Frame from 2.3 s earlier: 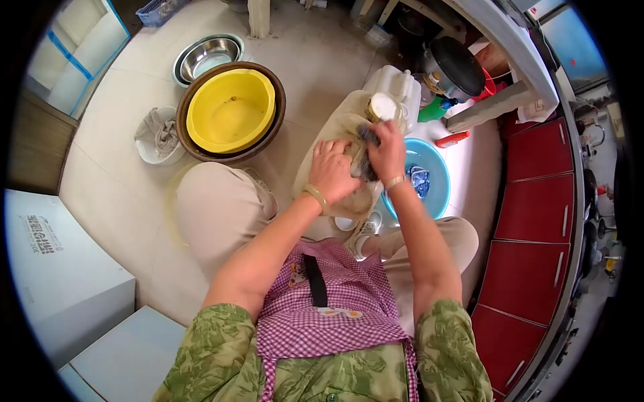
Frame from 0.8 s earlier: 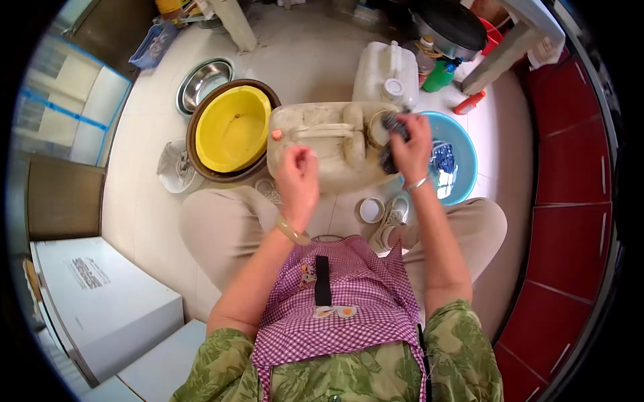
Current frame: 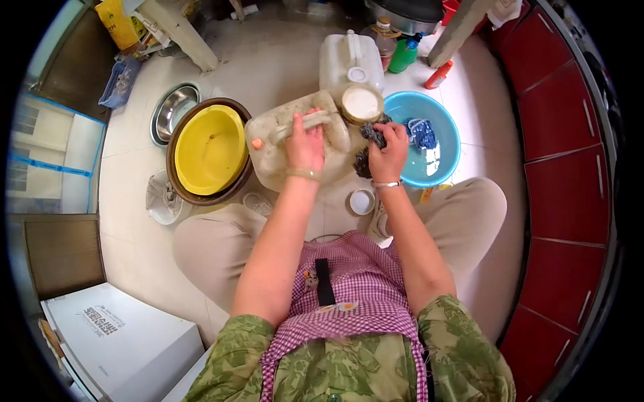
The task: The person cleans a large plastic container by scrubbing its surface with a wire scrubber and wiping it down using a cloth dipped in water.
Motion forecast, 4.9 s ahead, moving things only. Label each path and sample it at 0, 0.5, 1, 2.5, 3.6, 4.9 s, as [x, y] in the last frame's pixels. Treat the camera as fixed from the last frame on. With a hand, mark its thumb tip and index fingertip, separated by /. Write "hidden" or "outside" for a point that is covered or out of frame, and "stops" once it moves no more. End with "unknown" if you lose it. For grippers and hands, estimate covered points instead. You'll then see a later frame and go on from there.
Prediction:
large stained plastic jerrycan with orange vent cap: [302, 141] [307, 140] [305, 154] [298, 149] [313, 138] [305, 139]
dark gray wire scrubber: [369, 144] [363, 159] [382, 170] [312, 137] [331, 107] [326, 94]
left hand: [292, 113]/[304, 110] [293, 117]/[305, 116] [276, 118]/[283, 124] [284, 119]/[280, 129] [324, 118]/[311, 125] [330, 135]/[308, 131]
right hand: [377, 145]/[378, 131] [369, 153]/[372, 142] [384, 161]/[391, 152] [318, 133]/[305, 129] [331, 103]/[325, 95] [322, 86]/[320, 77]

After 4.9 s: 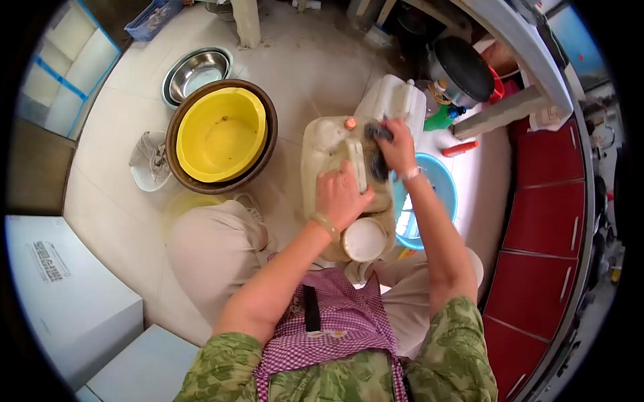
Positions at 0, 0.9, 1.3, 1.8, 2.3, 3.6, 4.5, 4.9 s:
large stained plastic jerrycan with orange vent cap: [344, 183] [331, 188] [334, 184] [338, 181] [336, 212] [301, 191] [306, 190] [306, 184]
dark gray wire scrubber: [377, 144] [342, 124] [332, 125] [365, 116] [364, 145] [345, 211] [337, 170] [339, 165]
left hand: [370, 189]/[350, 177] [379, 186]/[360, 179] [375, 187]/[356, 177] [373, 188]/[354, 179] [335, 194]/[324, 187] [267, 161]/[264, 157] [272, 162]/[270, 159] [274, 162]/[272, 157]
right hand: [377, 134]/[380, 125] [347, 117]/[338, 109] [326, 121]/[315, 118] [355, 114]/[345, 106] [357, 142]/[351, 132] [345, 206]/[350, 199] [337, 167]/[342, 154] [337, 167]/[342, 153]

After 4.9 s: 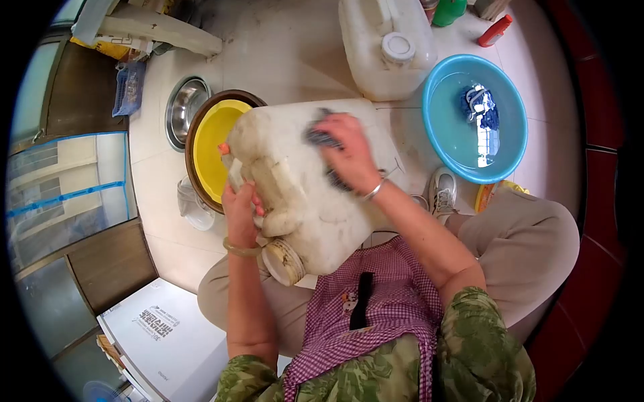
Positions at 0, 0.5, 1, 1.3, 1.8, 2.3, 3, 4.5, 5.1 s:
large stained plastic jerrycan with orange vent cap: [304, 181] [299, 188] [296, 191] [302, 191] [304, 189] [299, 191] [306, 188] [304, 195] [310, 184]
dark gray wire scrubber: [325, 144] [345, 168] [283, 157] [299, 151] [309, 143] [297, 111] [283, 92] [305, 116] [364, 149]
left hand: [252, 181]/[251, 175] [259, 165]/[260, 162] [257, 152]/[266, 158] [276, 149]/[281, 158] [285, 146]/[287, 155] [281, 166]/[276, 169] [290, 164]/[285, 165] [270, 181]/[270, 175] [275, 179]/[272, 169]
right hand: [325, 146]/[319, 128] [341, 164]/[341, 147] [294, 151]/[275, 145] [306, 147]/[291, 141] [306, 128]/[296, 115] [291, 100]/[280, 85] [279, 82]/[271, 71] [303, 113]/[294, 96] [359, 145]/[359, 125]

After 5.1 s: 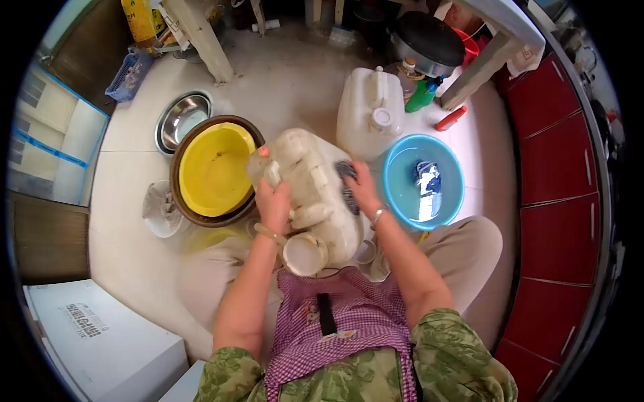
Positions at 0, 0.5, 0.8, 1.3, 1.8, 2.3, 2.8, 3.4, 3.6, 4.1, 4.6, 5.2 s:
large stained plastic jerrycan with orange vent cap: [307, 196] [317, 202] [318, 200] [338, 202] [336, 197] [337, 195] [336, 205] [331, 206] [331, 213] [335, 213] [325, 210] [318, 200]
dark gray wire scrubber: [347, 181] [356, 221] [359, 210] [385, 177] [388, 188] [394, 182] [370, 158] [379, 179] [379, 212] [350, 183] [350, 184] [347, 153]
left hand: [283, 184]/[279, 179] [282, 183]/[280, 179] [286, 182]/[284, 174] [319, 184]/[314, 173] [358, 201]/[352, 187] [343, 198]/[344, 186] [344, 208]/[346, 195] [349, 201]/[349, 198] [349, 214]/[351, 210] [334, 218]/[322, 180] [323, 211]/[303, 181] [309, 201]/[255, 182]
right hand: [345, 177]/[347, 164] [355, 218]/[358, 206] [357, 207]/[359, 195] [381, 168]/[383, 162] [393, 185]/[396, 172] [393, 175]/[395, 163] [374, 163]/[370, 152] [378, 176]/[369, 169] [373, 204]/[367, 198] [350, 181]/[344, 173] [345, 180]/[340, 169] [335, 154]/[339, 138]

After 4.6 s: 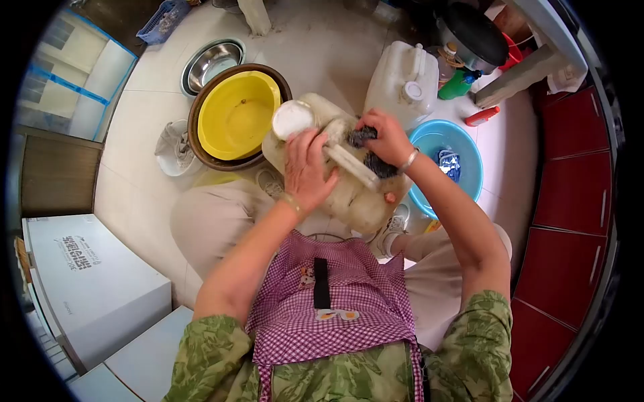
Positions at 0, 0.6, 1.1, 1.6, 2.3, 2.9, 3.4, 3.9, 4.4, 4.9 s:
large stained plastic jerrycan with orange vent cap: [337, 166] [332, 155] [316, 160] [315, 166] [332, 161] [339, 154] [347, 155] [361, 156] [367, 165] [368, 161]
dark gray wire scrubber: [368, 147] [371, 115] [365, 168] [319, 173] [332, 201] [326, 178] [344, 162] [363, 169] [363, 187] [415, 188]
left hand: [335, 167]/[320, 131] [323, 155]/[272, 125] [318, 158]/[264, 129] [304, 154]/[269, 125] [287, 134]/[271, 120] [298, 142]/[270, 127] [304, 151]/[279, 132] [313, 161]/[290, 141] [312, 161]/[282, 135] [401, 162]/[392, 147]
right hand: [365, 141]/[361, 129] [358, 113]/[366, 98] [361, 163]/[356, 149] [321, 163]/[307, 149] [342, 201]/[331, 183] [331, 186]/[333, 161] [355, 170]/[356, 150] [374, 183]/[369, 166] [371, 203]/[370, 179] [416, 200]/[427, 181]

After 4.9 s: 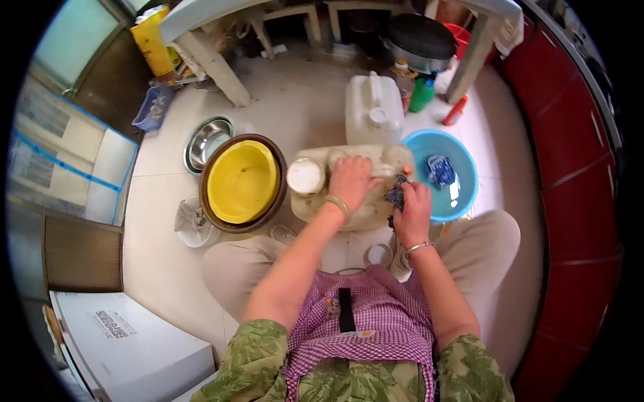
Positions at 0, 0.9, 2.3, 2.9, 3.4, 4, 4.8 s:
large stained plastic jerrycan with orange vent cap: [350, 187] [348, 187] [335, 200] [324, 214] [321, 190] [314, 189] [312, 185]
dark gray wire scrubber: [396, 195] [410, 188] [396, 191] [375, 204] [368, 227] [342, 166] [328, 136]
left hand: [378, 178]/[366, 168] [359, 186]/[355, 176] [341, 204]/[350, 191] [320, 221]/[315, 216] [323, 188]/[320, 192] [302, 183]/[299, 186] [308, 184]/[304, 183]
right hand: [402, 205]/[404, 185] [412, 193]/[413, 177] [392, 193]/[391, 183] [372, 205]/[372, 196] [366, 227]/[365, 211] [344, 172]/[341, 156] [332, 141]/[325, 129]

